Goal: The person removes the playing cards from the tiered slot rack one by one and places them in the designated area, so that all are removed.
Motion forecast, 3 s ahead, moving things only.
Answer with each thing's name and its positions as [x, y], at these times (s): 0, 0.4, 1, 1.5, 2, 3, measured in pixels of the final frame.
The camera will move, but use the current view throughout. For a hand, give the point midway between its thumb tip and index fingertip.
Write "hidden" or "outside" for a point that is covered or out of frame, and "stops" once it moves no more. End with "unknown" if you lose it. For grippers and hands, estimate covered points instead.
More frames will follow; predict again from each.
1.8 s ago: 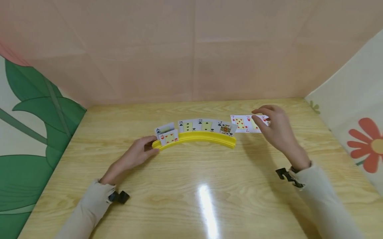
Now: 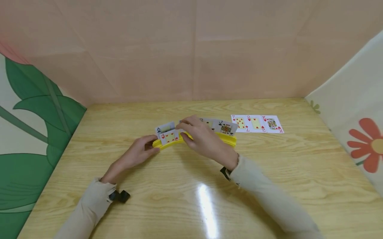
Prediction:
four of hearts card: [170, 137] [170, 138] [170, 139] [170, 138] [171, 136] [193, 132]
right hand: [186, 132] [181, 133] [182, 136] [182, 135] [184, 132] [205, 129]

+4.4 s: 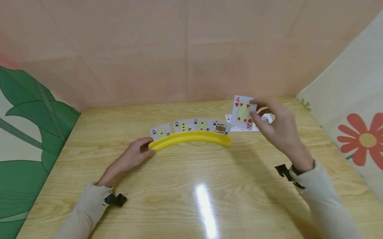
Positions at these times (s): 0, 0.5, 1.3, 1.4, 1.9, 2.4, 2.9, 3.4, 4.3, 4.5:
four of hearts card: hidden [263, 100] [280, 96] [281, 96] [285, 101] [284, 109] [282, 117] [283, 121] stops

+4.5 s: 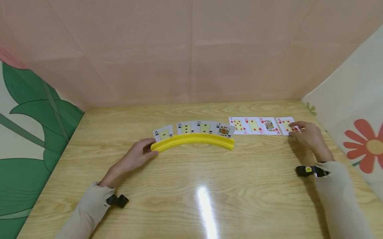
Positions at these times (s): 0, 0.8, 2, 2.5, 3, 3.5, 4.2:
right hand: [297, 129] [295, 129] [284, 114] [272, 114] [251, 122] [239, 133] [242, 130]

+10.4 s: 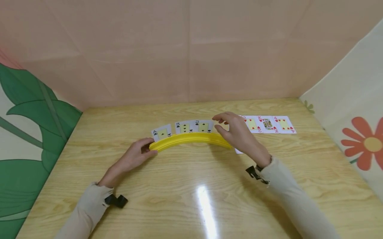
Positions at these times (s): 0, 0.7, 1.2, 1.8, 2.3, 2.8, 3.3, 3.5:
two of spades card: [203, 127] [204, 127] [204, 126] [206, 122] [207, 119] [210, 124] [222, 127] hidden

